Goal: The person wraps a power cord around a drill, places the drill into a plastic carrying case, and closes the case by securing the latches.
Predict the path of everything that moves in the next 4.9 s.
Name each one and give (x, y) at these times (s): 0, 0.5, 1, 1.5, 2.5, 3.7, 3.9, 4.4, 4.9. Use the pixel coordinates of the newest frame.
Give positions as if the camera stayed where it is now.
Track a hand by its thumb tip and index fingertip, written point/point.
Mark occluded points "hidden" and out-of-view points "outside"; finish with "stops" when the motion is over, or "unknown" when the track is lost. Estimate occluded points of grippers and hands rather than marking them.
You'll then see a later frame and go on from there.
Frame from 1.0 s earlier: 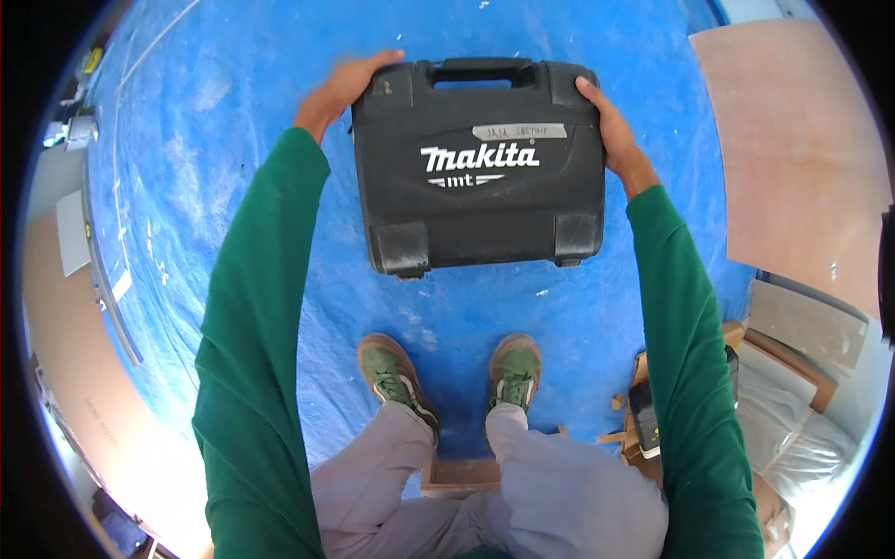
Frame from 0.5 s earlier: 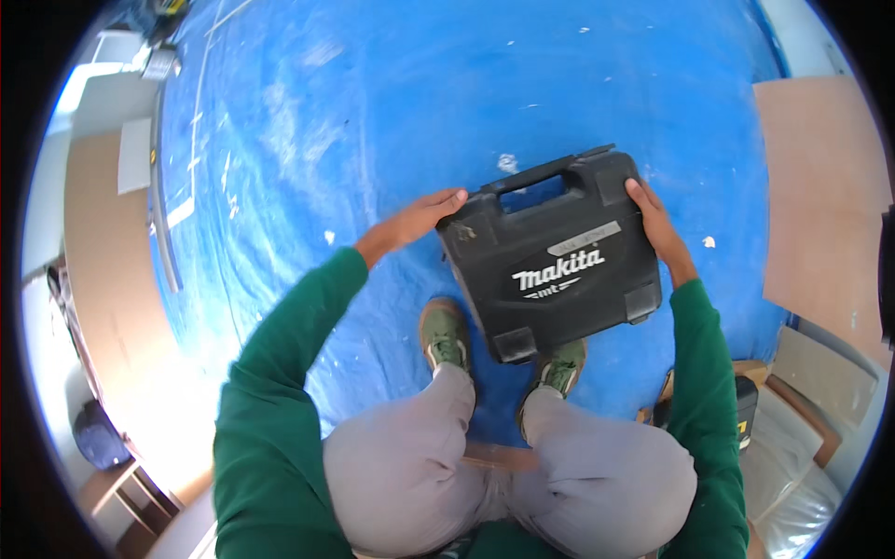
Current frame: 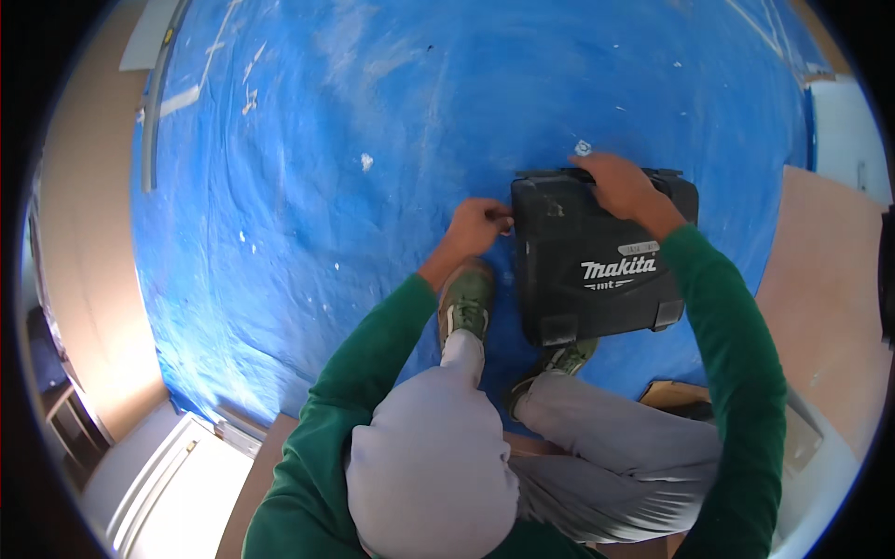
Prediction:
black Makita carrying case: (604, 257) (585, 239) (579, 231) (582, 237) (570, 245) (570, 252) stops
left hand: (508, 221)/(510, 215) (523, 226)/(506, 195) (516, 221)/(512, 166) (513, 202)/(518, 170) (505, 185)/(500, 179) (495, 187)/(492, 177) (491, 179)/(493, 163) (493, 183)/(502, 171) (514, 196)/(516, 185)
right hand: (594, 181)/(576, 162) (609, 183)/(587, 161) (606, 180)/(582, 155) (600, 179)/(577, 154) (637, 252)/(618, 223) (629, 272)/(611, 244) (630, 272)/(612, 244) (630, 280)/(609, 252) (631, 289)/(608, 258)

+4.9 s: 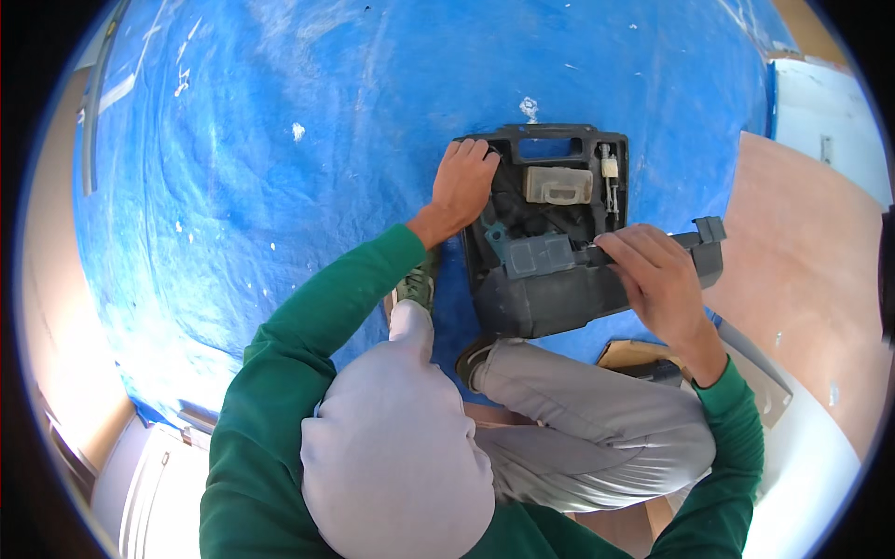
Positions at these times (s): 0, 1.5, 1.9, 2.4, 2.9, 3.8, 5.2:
black Makita carrying case: (557, 239) (553, 241) (564, 233) (549, 222) (551, 218) (601, 272) (589, 312)
left hand: (490, 178)/(493, 167) (462, 157)/(465, 138) (456, 146)/(452, 142) (469, 153)/(444, 133) (483, 170)/(463, 151) (502, 289)/(535, 181) (472, 326)/(538, 241)
right hand: (623, 270)/(606, 239) (617, 268)/(596, 238) (583, 187)/(562, 163) (536, 143)/(523, 127) (620, 112)/(622, 123) (672, 329)/(669, 287) (674, 340)/(668, 299)

